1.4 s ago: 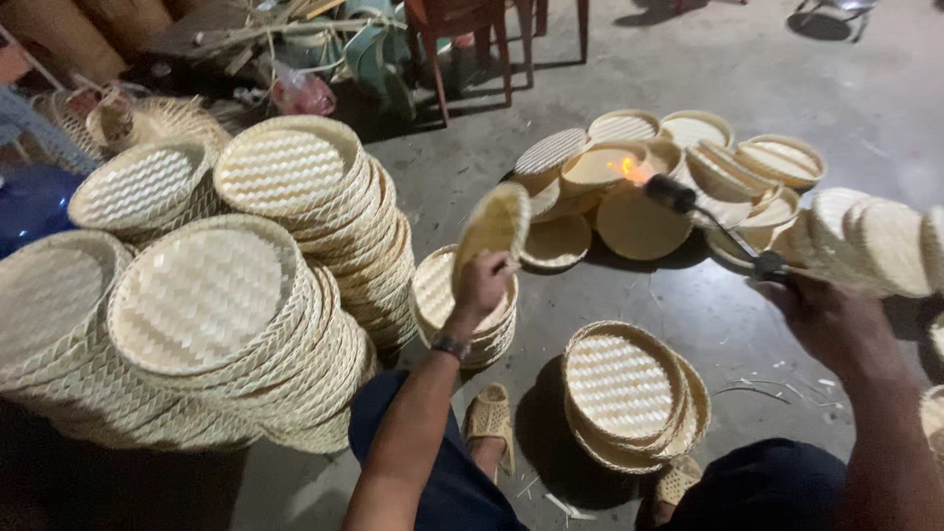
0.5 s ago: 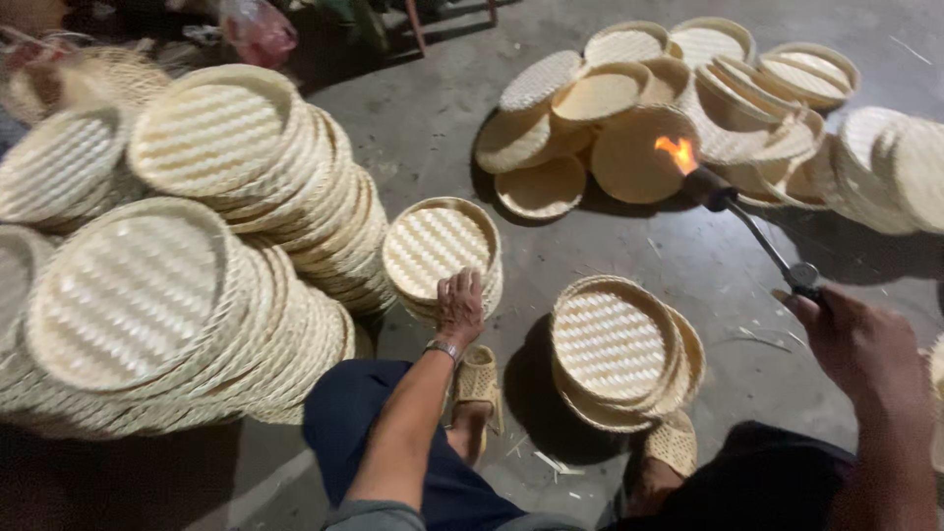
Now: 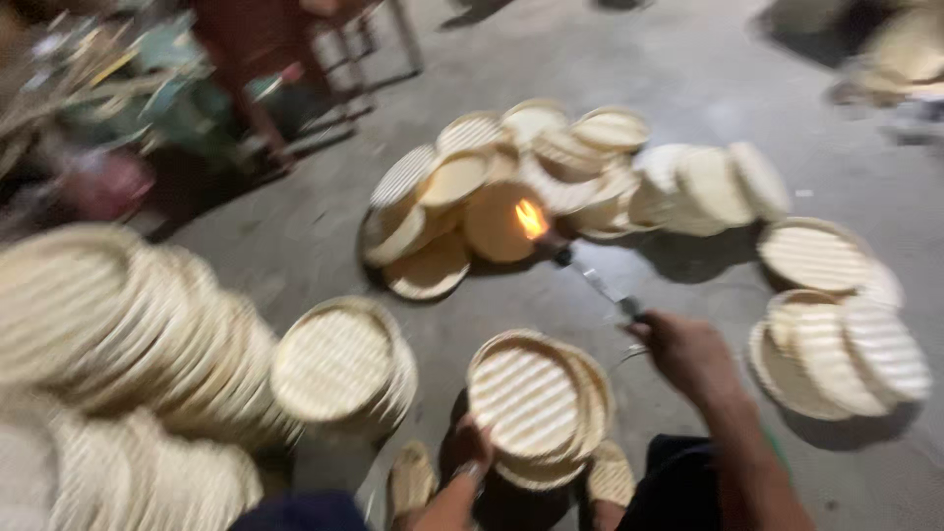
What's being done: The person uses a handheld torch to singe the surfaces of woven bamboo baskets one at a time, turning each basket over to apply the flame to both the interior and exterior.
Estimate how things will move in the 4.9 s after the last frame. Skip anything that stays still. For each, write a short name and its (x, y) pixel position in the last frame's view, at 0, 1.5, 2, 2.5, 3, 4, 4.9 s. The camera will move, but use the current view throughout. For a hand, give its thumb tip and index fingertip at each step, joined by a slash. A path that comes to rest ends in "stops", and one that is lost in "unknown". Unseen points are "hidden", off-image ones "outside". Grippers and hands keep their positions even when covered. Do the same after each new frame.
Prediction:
handheld gas torch: (596, 282) (519, 326) (488, 329) (517, 293) (531, 270) (510, 250) (501, 251)
round woven bamboo basket: (524, 397) (362, 245) (302, 255) (320, 260) (352, 273) (383, 305) (391, 298)
left hand: (492, 420)/(477, 409) (342, 303)/(342, 300) (305, 311)/(309, 310) (312, 314)/(313, 307) (325, 316)/(328, 313) (341, 319)/(344, 318) (352, 317)/(355, 318)
right hand: (632, 328)/(641, 323) (583, 364)/(592, 351) (548, 363)/(558, 360) (565, 334)/(579, 331) (569, 310)/(582, 309) (550, 290)/(559, 283) (543, 300)/(551, 298)

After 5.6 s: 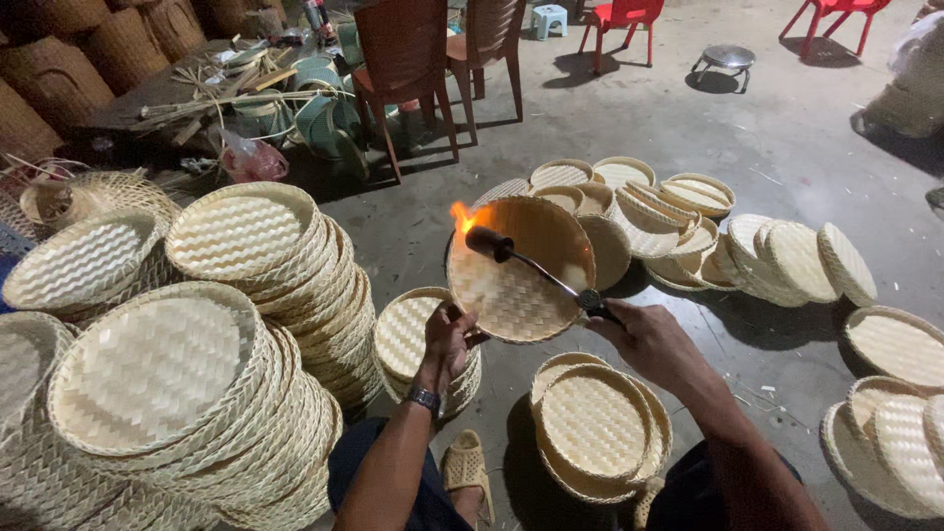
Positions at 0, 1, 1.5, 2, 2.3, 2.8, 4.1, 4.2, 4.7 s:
handheld gas torch: (549, 276) (651, 220) (642, 239) (546, 343) (544, 349) (562, 341) (603, 303) (602, 312) (610, 305)
round woven bamboo basket: (521, 268) (607, 331) (565, 345) (480, 261) (443, 246) (437, 251) (463, 285) (464, 287) (472, 301)
left hand: (475, 310)/(468, 306) (511, 321)/(503, 297) (488, 304)/(494, 304) (405, 282)/(410, 276) (383, 288)/(387, 274) (385, 293)/(386, 285) (401, 286)/(409, 290) (401, 284)/(411, 291) (411, 287)/(420, 291)
right hand: (597, 322)/(598, 312) (664, 300)/(672, 296) (668, 308)/(665, 294) (600, 381)/(608, 378) (598, 390)/(607, 390) (608, 383)/(620, 388) (642, 347)/(656, 352) (641, 346)/(658, 353) (642, 339)/(655, 344)

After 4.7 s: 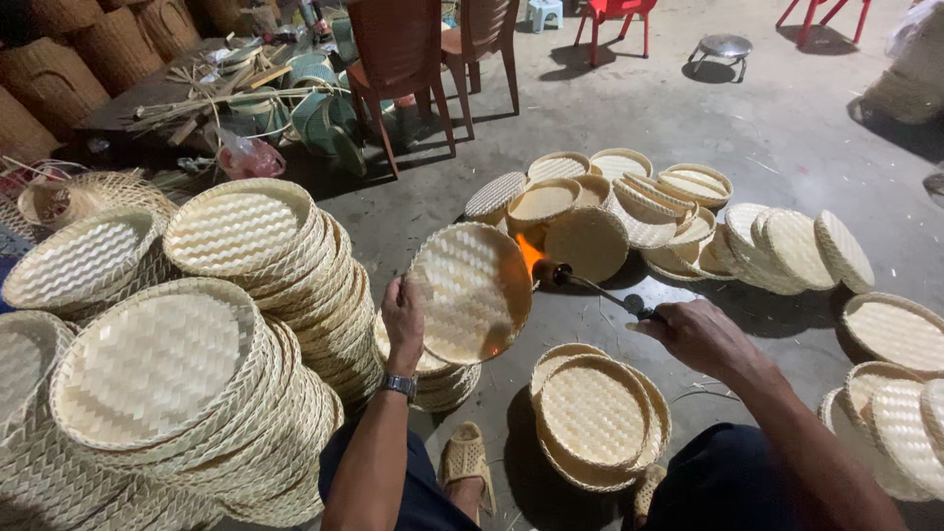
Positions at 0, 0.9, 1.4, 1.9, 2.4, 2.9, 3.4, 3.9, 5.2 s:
handheld gas torch: (606, 292) (597, 283) (661, 276) (595, 304) (592, 281) (604, 267) (564, 266) (529, 300) (587, 316)
round woven bamboo basket: (469, 292) (513, 316) (511, 329) (481, 272) (488, 275) (488, 266) (490, 260) (472, 250) (434, 230)
left hand: (408, 279)/(417, 283) (458, 297)/(460, 275) (509, 339)/(502, 331) (455, 278)/(450, 279) (421, 279)/(426, 280) (426, 278)/(431, 277) (432, 282)/(440, 274) (418, 280)/(429, 270) (366, 277)/(372, 260)
right hand: (638, 325)/(651, 330) (634, 326)/(635, 327) (703, 330)/(704, 332) (641, 348)/(644, 347) (634, 333)/(634, 330) (638, 322)/(645, 329) (610, 322)/(602, 317) (581, 350)/(586, 345) (643, 359)/(646, 361)

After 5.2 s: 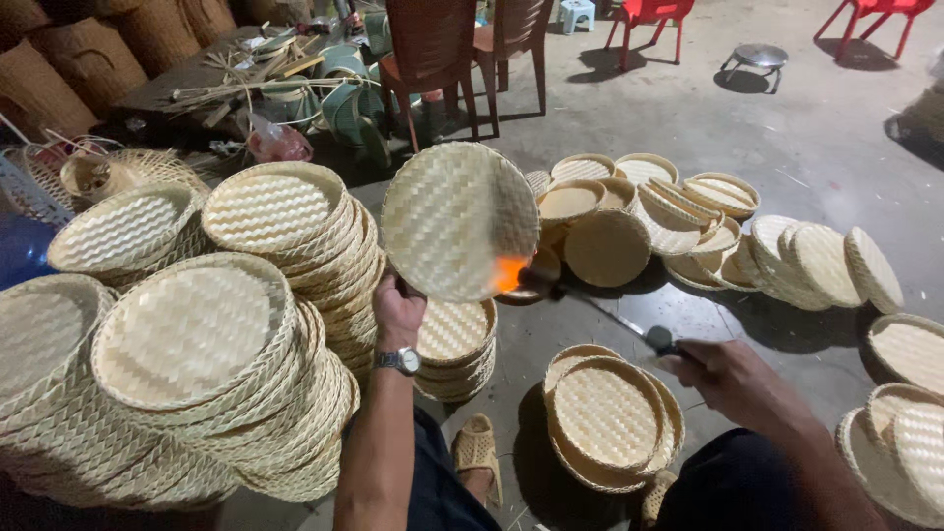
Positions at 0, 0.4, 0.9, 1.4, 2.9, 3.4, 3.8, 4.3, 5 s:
handheld gas torch: (614, 314) (652, 304) (603, 281) (690, 231) (817, 298) (777, 306) (672, 325) (649, 311) (669, 297)
round woven bamboo basket: (460, 221) (472, 242) (513, 278) (466, 275) (441, 322) stops
round woven bamboo basket: (608, 414) (608, 414) (608, 414) (608, 414) (614, 418) (597, 349) (531, 236) (512, 240) (537, 264)
left hand: (393, 264)/(399, 247) (391, 255)/(400, 248) (463, 267)/(478, 269) (487, 295)/(486, 298) (579, 445)/(556, 439) (563, 392)/(552, 388) (500, 285)/(497, 285) (476, 283)/(473, 287) (488, 289)/(481, 294)
right hand: (670, 361)/(672, 364) (700, 361)/(696, 367) (664, 334)/(654, 333) (725, 282)/(741, 283) (839, 356)/(841, 354) (803, 351)/(805, 345) (717, 360)/(723, 357) (687, 352)/(697, 352) (701, 341)/(709, 344)

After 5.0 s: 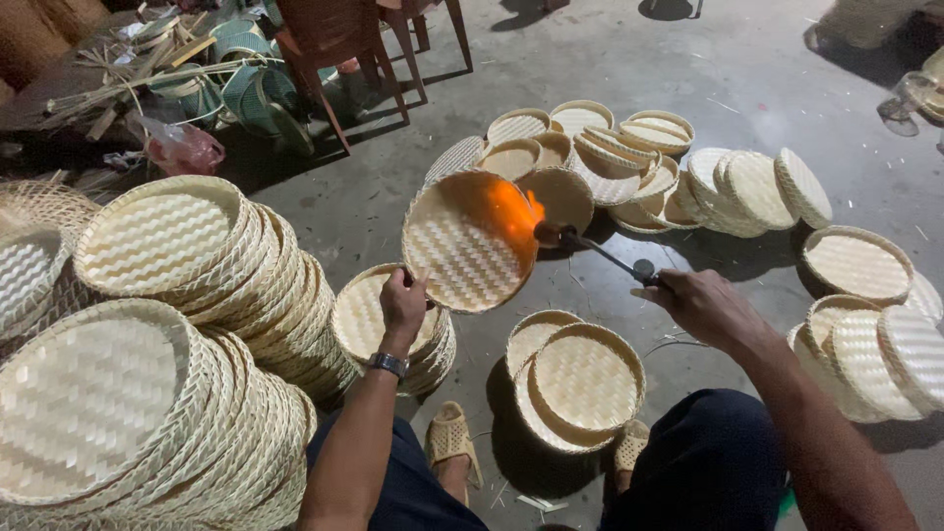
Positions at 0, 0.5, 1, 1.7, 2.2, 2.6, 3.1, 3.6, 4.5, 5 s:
handheld gas torch: (608, 254) (614, 249) (552, 242) (609, 257) (666, 183) (672, 178) (642, 190) (622, 194) (552, 291) (562, 295)
round woven bamboo basket: (469, 242) (485, 263) (501, 278) (481, 253) (545, 264) (585, 286) (605, 321) (573, 318) (403, 221) (412, 228)
left hand: (427, 274)/(421, 280) (435, 281)/(428, 283) (444, 284)/(440, 283) (438, 284)/(435, 287) (506, 326)/(522, 310) (588, 370)/(574, 346) (503, 314)/(497, 289) (481, 321)/(495, 322) (384, 284)/(390, 281) (381, 285)/(393, 286)
right hand: (644, 295)/(653, 294) (649, 284)/(656, 286) (593, 276)/(607, 275) (639, 300)/(637, 299) (671, 250)/(670, 255) (677, 247)/(675, 252) (661, 271)/(670, 259) (653, 255)/(655, 240) (598, 342)/(610, 347) (609, 328)/(627, 331)

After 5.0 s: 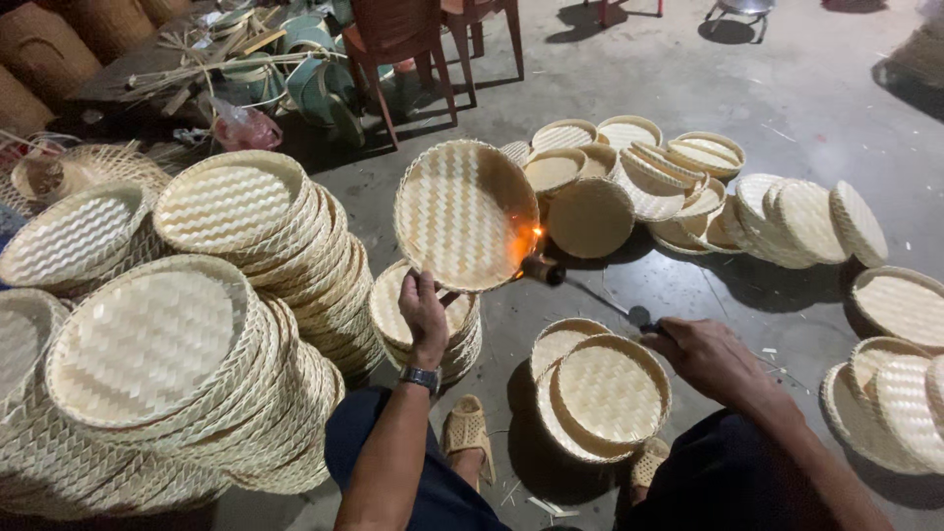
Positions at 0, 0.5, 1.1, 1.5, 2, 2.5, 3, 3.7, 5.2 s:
handheld gas torch: (602, 299) (618, 304) (627, 295) (627, 291) (632, 273) (606, 265) (661, 251) (617, 264) (648, 293)
round woven bamboo basket: (466, 215) (481, 236) (485, 252) (491, 268) (499, 282) (518, 279) (510, 302) (522, 275) (500, 246)
left hand: (425, 271)/(435, 273) (421, 254)/(429, 270) (424, 258)/(428, 261) (428, 260)/(430, 259) (437, 262)/(440, 261) (449, 270)/(446, 252) (516, 301)/(503, 302) (477, 258)/(490, 260) (427, 267)/(438, 254)
right hand: (648, 337)/(665, 343) (664, 341)/(669, 347) (667, 335)/(674, 337) (671, 328)/(672, 328) (671, 310)/(668, 311) (646, 304)/(642, 299) (706, 305)/(704, 305) (662, 325)/(656, 314) (702, 348)/(700, 356)

